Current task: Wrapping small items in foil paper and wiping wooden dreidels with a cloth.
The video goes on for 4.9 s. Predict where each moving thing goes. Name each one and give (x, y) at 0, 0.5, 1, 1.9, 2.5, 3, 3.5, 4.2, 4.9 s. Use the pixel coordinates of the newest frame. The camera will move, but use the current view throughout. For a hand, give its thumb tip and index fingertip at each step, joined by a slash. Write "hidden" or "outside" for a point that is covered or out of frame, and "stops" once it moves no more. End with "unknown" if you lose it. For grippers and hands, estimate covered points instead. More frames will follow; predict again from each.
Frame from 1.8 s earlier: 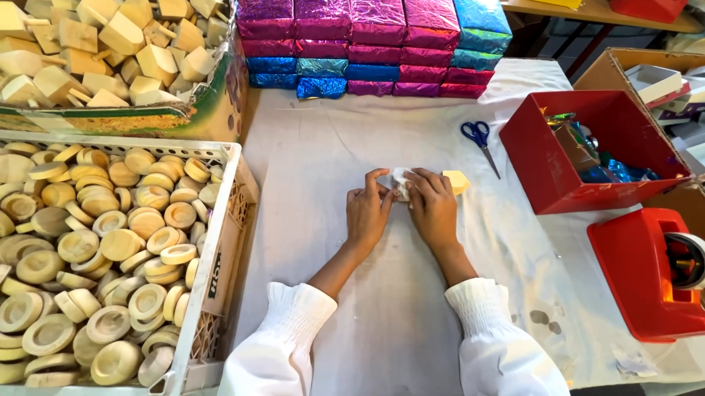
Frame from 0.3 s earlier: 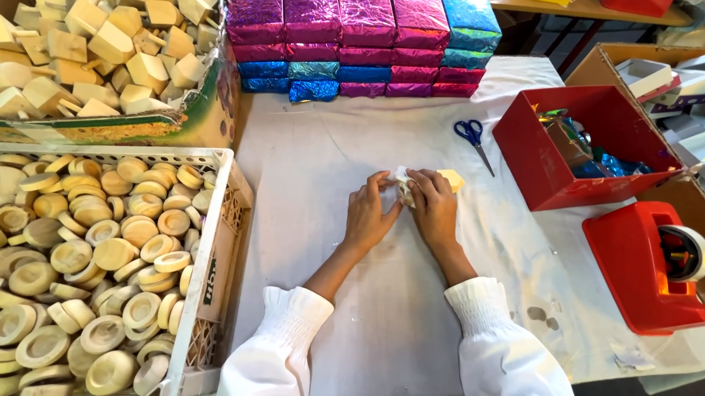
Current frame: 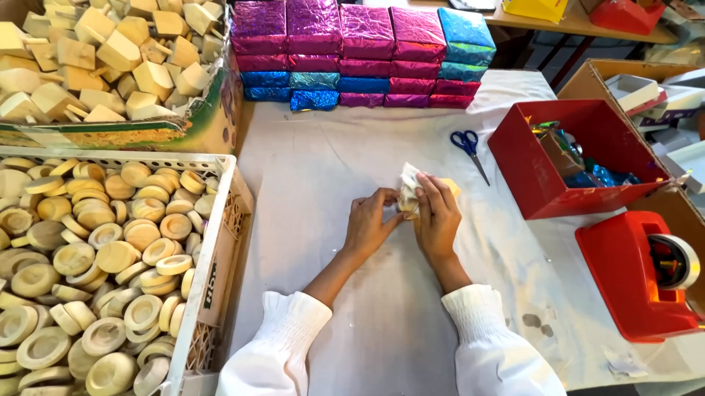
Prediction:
white cloth: (410, 185) (417, 184) (435, 182) (415, 182) (438, 182) (423, 188) (424, 190) (514, 178) (498, 183)
wooden dreidel: (405, 205) (410, 206) (401, 187) (394, 193) (393, 195) (401, 197) (404, 202) (410, 206) (403, 201)
left hand: (408, 216)/(396, 197) (410, 218)/(394, 194) (394, 199)/(370, 179) (401, 202)/(390, 182) (399, 206)/(388, 180) (404, 211)/(399, 183) (408, 215)/(405, 188) (413, 219)/(409, 192) (409, 214)/(391, 182)
right hand: (420, 189)/(420, 174) (430, 194)/(430, 174) (424, 193)/(439, 173) (409, 193)/(419, 177) (465, 189)/(439, 171) (422, 184)/(423, 180) (421, 186)/(423, 181) (471, 179)/(513, 175) (416, 192)/(414, 186)

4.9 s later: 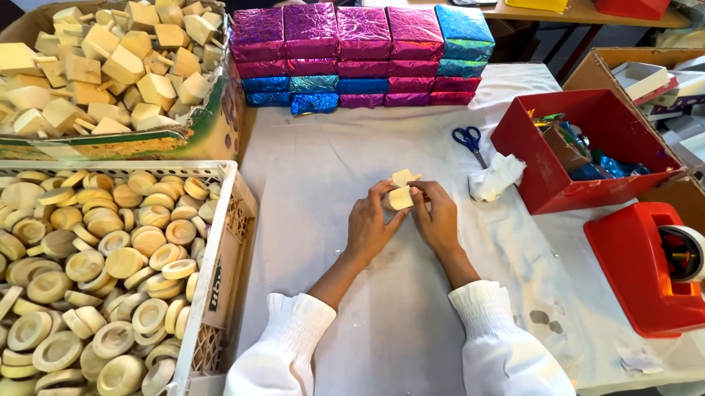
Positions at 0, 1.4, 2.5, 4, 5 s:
wooden dreidel: (403, 177) (414, 179) (385, 189) (376, 194) (385, 195)
left hand: (407, 211)/(387, 180) (419, 223)/(398, 176) (395, 197)/(382, 173) (380, 197)/(375, 178) (395, 207)/(376, 179)
right hand: (413, 189)/(411, 183) (406, 193)/(422, 169) (396, 200)/(400, 180) (397, 206)/(403, 178) (399, 200)/(407, 177)

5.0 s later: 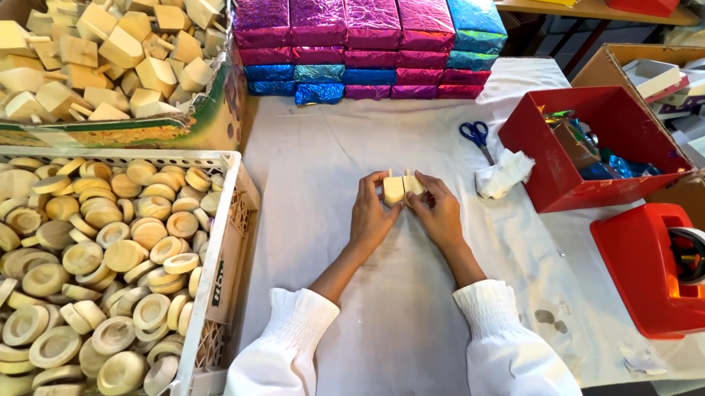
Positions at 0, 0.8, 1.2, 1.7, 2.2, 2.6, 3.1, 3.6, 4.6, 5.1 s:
white cloth: (503, 175) (503, 169) (435, 173) (438, 171) (435, 170) (433, 170) (435, 171) (447, 170) (427, 186) (429, 179)
round wooden disc: hidden hidden hidden hidden hidden hidden (181, 144) (285, 141) (413, 177) (416, 186)
left hand: (403, 201)/(384, 173) (389, 185)/(378, 172) (390, 187)/(380, 178) (365, 82)/(348, 67) (196, 187)/(191, 162) (193, 177)/(188, 136) (186, 147)/(141, 128) (288, 142)/(261, 122) (417, 192)/(404, 160) (425, 199)/(414, 173)
right hand: (408, 194)/(416, 172) (472, 181)/(488, 172) (441, 197)/(427, 180) (442, 191)/(430, 176) (439, 191)/(429, 179) (438, 190)/(428, 178) (437, 191)/(428, 178) (444, 181)/(441, 170) (433, 176)/(427, 171) (429, 178)/(428, 166)

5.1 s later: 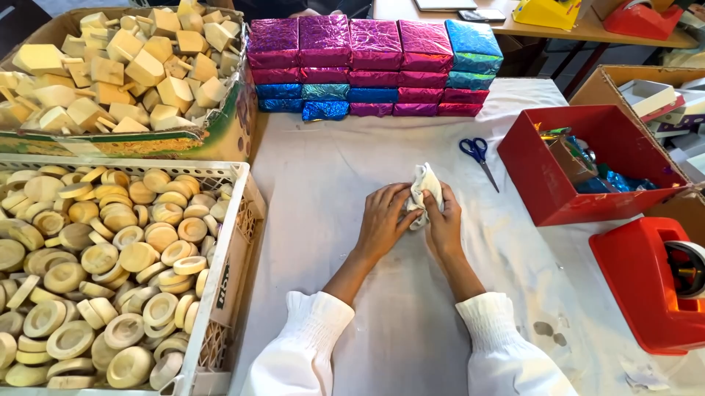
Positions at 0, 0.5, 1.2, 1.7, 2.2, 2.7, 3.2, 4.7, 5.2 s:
white cloth: (425, 192) (427, 202) (424, 204) (425, 205) (421, 204) (423, 204) (418, 202) (417, 208) (427, 203)
left hand: (422, 212)/(411, 187) (423, 213)/(418, 188) (424, 216)/(411, 192) (413, 206)/(416, 193) (414, 208)/(419, 193) (421, 213)/(419, 191) (402, 193)/(393, 184) (413, 209)/(408, 185) (418, 208)/(411, 180)
right hand: (427, 191)/(426, 180) (440, 191)/(428, 183) (428, 193)/(420, 189) (436, 194)/(426, 186) (437, 191)/(423, 187) (437, 190)/(423, 189) (435, 191)/(422, 188) (413, 197)/(416, 189) (419, 195)/(426, 190)

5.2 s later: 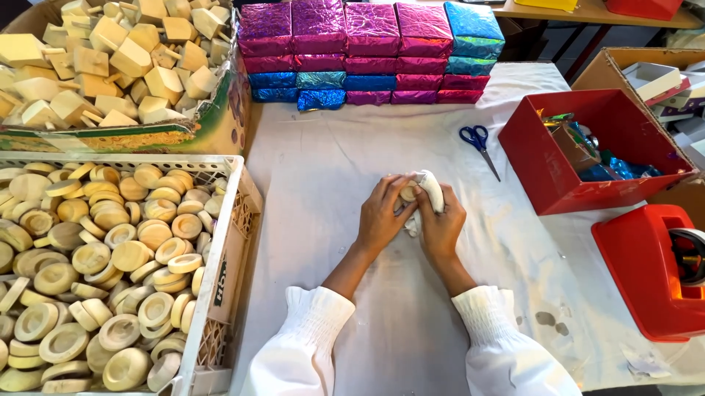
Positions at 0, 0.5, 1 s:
right hand: (418, 188)/(425, 182) (410, 187)/(414, 187) (418, 186)/(406, 184)

